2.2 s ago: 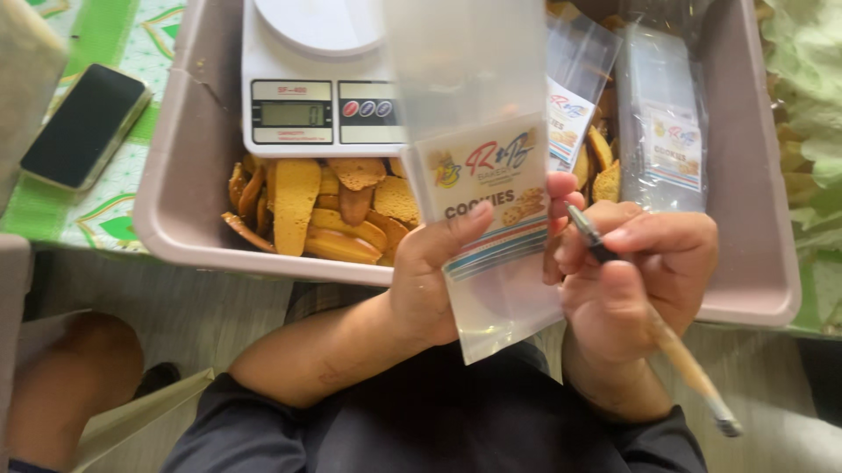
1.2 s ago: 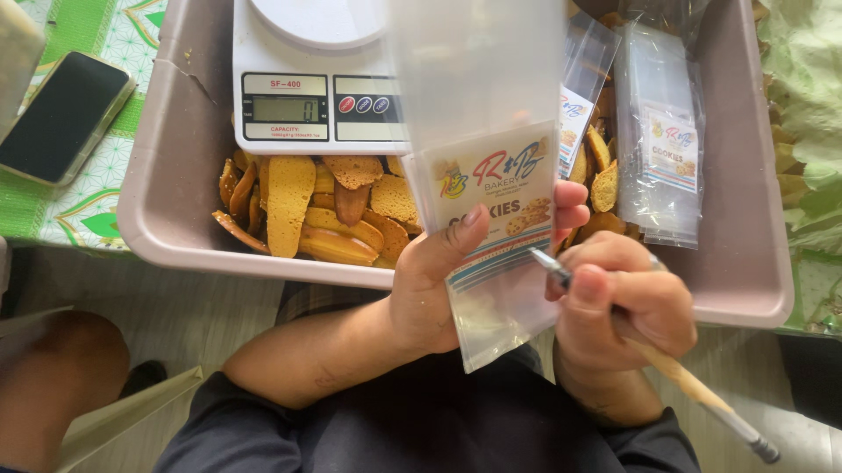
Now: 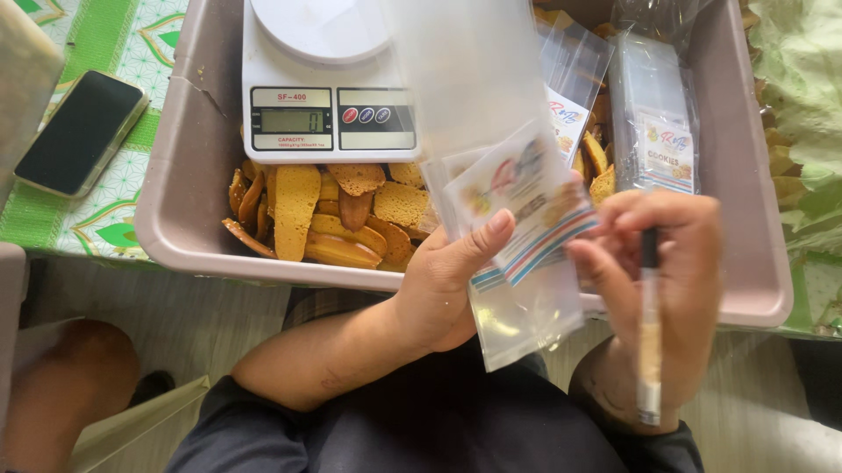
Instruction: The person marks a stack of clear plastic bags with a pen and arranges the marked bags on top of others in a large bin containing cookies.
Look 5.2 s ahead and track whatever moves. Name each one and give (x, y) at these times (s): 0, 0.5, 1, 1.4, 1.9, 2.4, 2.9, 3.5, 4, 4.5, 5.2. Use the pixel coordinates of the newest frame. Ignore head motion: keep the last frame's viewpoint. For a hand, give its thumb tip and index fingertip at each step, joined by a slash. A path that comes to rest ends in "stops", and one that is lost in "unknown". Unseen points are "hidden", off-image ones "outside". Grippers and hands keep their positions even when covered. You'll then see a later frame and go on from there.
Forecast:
pen: (650, 315) (654, 252) (636, 338) (622, 351) (638, 350) (633, 349) (655, 290) (711, 335) (630, 351) (621, 351) (633, 348)
stack of clear cookie bags: (484, 171) (426, 179) (470, 180) (474, 181) (459, 182) (458, 181) (479, 179) (456, 180) (463, 187) (460, 186) (452, 185)
clear labelled cookie bag: (507, 184) (535, 122) (535, 122) (535, 122) (535, 122) (535, 122) hidden hidden hidden hidden hidden
clear labelled cookie bag: hidden hidden hidden hidden hidden hidden (539, 173) (549, 122) stops
left hand: (501, 215)/(547, 179) (417, 205)/(490, 151) (451, 214)/(534, 191) (453, 220)/(532, 195) (442, 220)/(521, 186) (442, 221)/(516, 185) (473, 214)/(544, 180) (422, 202)/(510, 171) (424, 210)/(523, 190) (416, 207)/(513, 187) (412, 209)/(509, 182)
right hand: (571, 236)/(635, 207) (614, 210)/(664, 169) (549, 271)/(566, 277) (535, 266)/(552, 288) (574, 271)/(585, 280) (566, 263)/(575, 280) (595, 233)/(666, 221) (673, 276)/(624, 221) (543, 278)/(559, 287) (545, 277)/(562, 289) (562, 260)/(577, 281)

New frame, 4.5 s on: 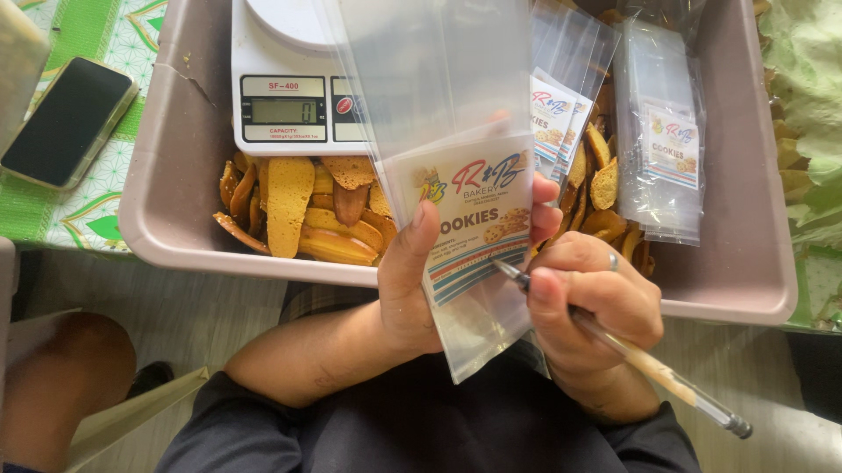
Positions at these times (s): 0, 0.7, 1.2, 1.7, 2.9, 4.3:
pen: (622, 348) (635, 345) (612, 302) (735, 283) (614, 352) (604, 303)
stack of clear cookie bags: (458, 177) (449, 176) (463, 173) (416, 186) (453, 185) (459, 174)
clear labelled cookie bag: hidden hidden hidden (640, 116) (585, 121) (585, 121)
left hand: (412, 199)/(512, 178) (407, 202)/(509, 173) (443, 205)/(521, 148) (425, 221)/(480, 149) (415, 214)/(515, 187) (438, 197)/(530, 172)
right hand: (545, 272)/(563, 284) (563, 254)/(578, 275) (529, 269)/(623, 225) (674, 196)/(742, 193) (521, 273)/(538, 287) (540, 272)/(613, 227)

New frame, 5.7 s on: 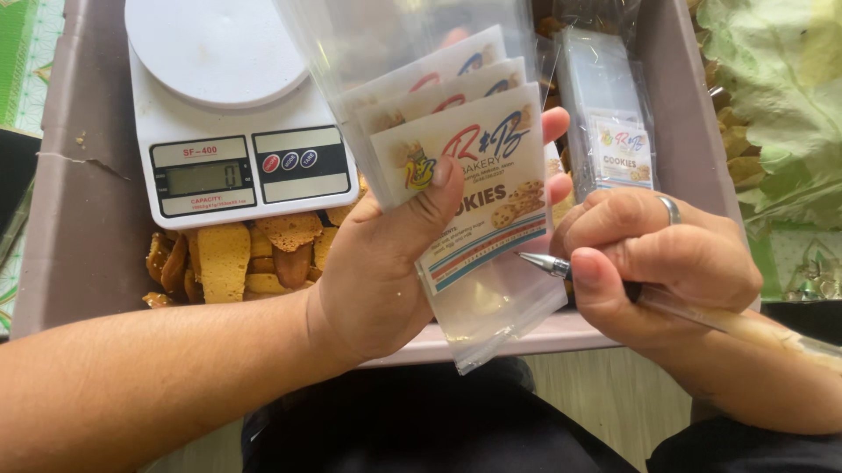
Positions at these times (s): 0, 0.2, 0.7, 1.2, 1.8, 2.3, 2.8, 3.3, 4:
pen: (697, 313) (691, 318) (695, 311) (711, 294) (755, 257) (680, 119) (767, 238) (694, 293) (691, 284)
stack of clear cookie bags: (450, 151) (456, 155) (467, 155) (456, 146) (463, 147) (394, 85) (452, 124) (460, 154) (462, 156)
clear labelled cookie bag: hidden hidden hidden hidden hidden (579, 69) hidden hidden (517, 119)
left hand: (450, 150)/(499, 71) (454, 151)/(530, 116) (463, 147)/(539, 117) (451, 133)/(532, 100) (473, 138)/(537, 120) (442, 103)/(468, 62) (470, 122)/(531, 78) (480, 166)/(532, 121) (477, 170)/(530, 133)
right hand: (575, 251)/(602, 264) (562, 251)/(593, 267) (588, 240)/(610, 249) (618, 209)/(646, 227) (663, 187)/(683, 183) (628, 75)/(678, 59) (741, 211)/(669, 173) (578, 224)/(613, 252) (590, 213)/(621, 231)

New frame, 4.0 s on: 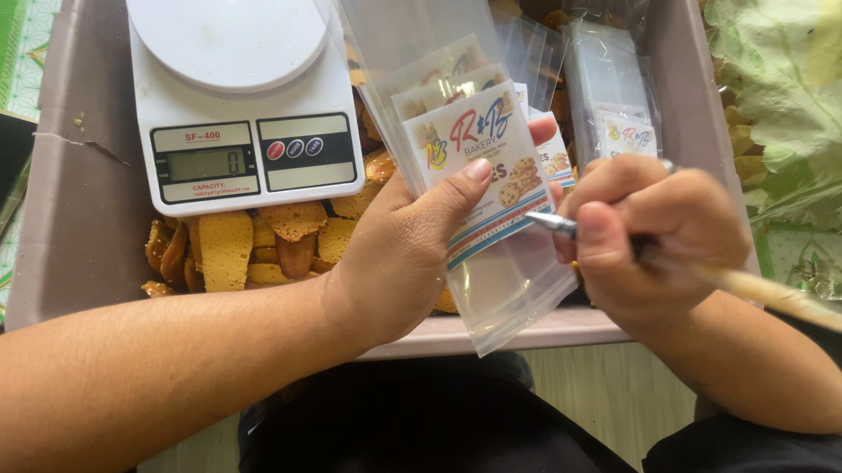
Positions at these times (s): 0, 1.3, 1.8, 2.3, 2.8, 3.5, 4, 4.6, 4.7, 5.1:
pen: (697, 272) (751, 187) (578, 160) (609, 104) (587, 157) (733, 279) (717, 271) (710, 250) (725, 247) (715, 241)
stack of clear cookie bags: (463, 145) (461, 140) (456, 123) (445, 110) (383, 95) (470, 140) (479, 158) (471, 156) stops
clear labelled cookie bag: hidden hidden (494, 131) (520, 75) hidden hidden hidden hidden hidden hidden
left hand: (479, 158)/(531, 122) (481, 159)/(522, 136) (489, 168)/(508, 152) (504, 184)/(497, 133) (524, 230)/(474, 18) (511, 227)/(563, 187) (506, 214)/(554, 214) (502, 208)/(546, 207) (496, 204)/(542, 206) (503, 209)/(547, 214)
right hand: (593, 201)/(626, 220) (664, 150)/(680, 102) (526, 149)/(575, 103) (568, 84)/(596, 60) (558, 129)/(517, 129) (622, 232)/(652, 209) (581, 223)/(618, 239) (594, 199)/(626, 213) (624, 185)/(650, 202) (606, 173)/(638, 199)

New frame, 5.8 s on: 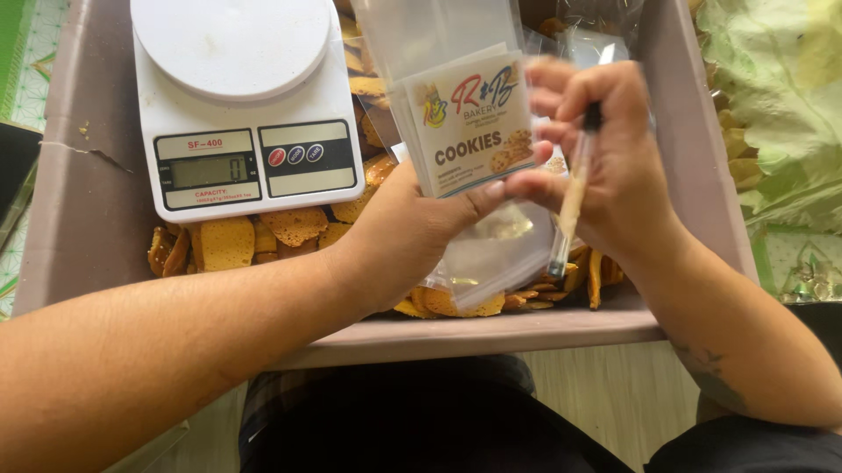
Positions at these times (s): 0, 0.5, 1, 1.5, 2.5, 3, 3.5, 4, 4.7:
pen: (580, 168) (584, 120) (684, 244) (660, 224) (667, 200) (705, 165) (630, 148) (739, 163) (657, 220)
stack of clear cookie bags: (460, 118) (390, 66) (462, 134) (457, 146) (453, 143) (438, 136) (416, 119) (450, 120) (449, 146)
clear labelled cookie bag: (474, 118) (516, 113) hidden hidden (496, 112) (496, 112) hidden hidden hidden
clear labelled cookie bag: hidden hidden hidden hidden hidden hidden (539, 78) (496, 119) (496, 119)
left hand: (505, 183)/(522, 153) (456, 115)/(487, 62) (500, 181)/(540, 168) (491, 203)/(515, 190) (484, 195)/(505, 179) (483, 189)/(511, 165) (460, 175)/(491, 142) (472, 180)/(519, 158) (477, 206)/(506, 196)
right hand: (524, 152)/(571, 126) (564, 83)/(595, 67) (582, 203)/(610, 185) (536, 181)/(580, 215) (553, 150)/(584, 182) (583, 119)/(613, 114) (557, 101)/(613, 73) (680, 119)/(604, 114) (524, 182)/(562, 217)

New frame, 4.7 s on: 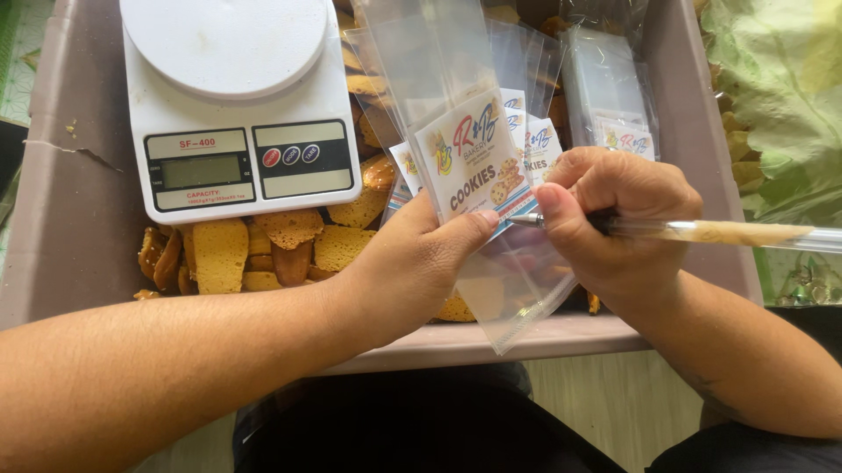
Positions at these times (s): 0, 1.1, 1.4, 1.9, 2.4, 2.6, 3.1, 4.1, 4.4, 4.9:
pen: (678, 230) (685, 199) (671, 192) (654, 113) (690, 247) (686, 255) (682, 252) (720, 230) (685, 164) (753, 195)
stack of clear cookie bags: (463, 147) (456, 146) (470, 140) (424, 94) (460, 163) (461, 164) (461, 165) (466, 153) (448, 141) (467, 137)
clear labelled cookie bag: hidden hidden (488, 144) (518, 114) (518, 114) (518, 114) (518, 114) (518, 114) hidden hidden
clear labelled cookie bag: hidden hidden hidden hidden hidden hidden hidden (477, 153) (543, 81) (525, 111)
left hand: (491, 210)/(519, 199) (484, 209)/(510, 190) (503, 206)/(521, 171) (457, 169)/(475, 54) (495, 226)/(538, 206) (493, 228)/(535, 203) (493, 226)/(531, 200) (508, 218)/(533, 153) (500, 182)/(527, 151) (495, 189)/(520, 118)
right hand: (541, 187)/(579, 223) (560, 149)/(589, 186) (583, 155)/(617, 103) (628, 66)/(644, 46) (566, 213)/(590, 227) (553, 212)/(585, 241) (553, 200)/(583, 234) (593, 170)/(617, 163) (589, 107)/(633, 78) (693, 149)/(610, 118)

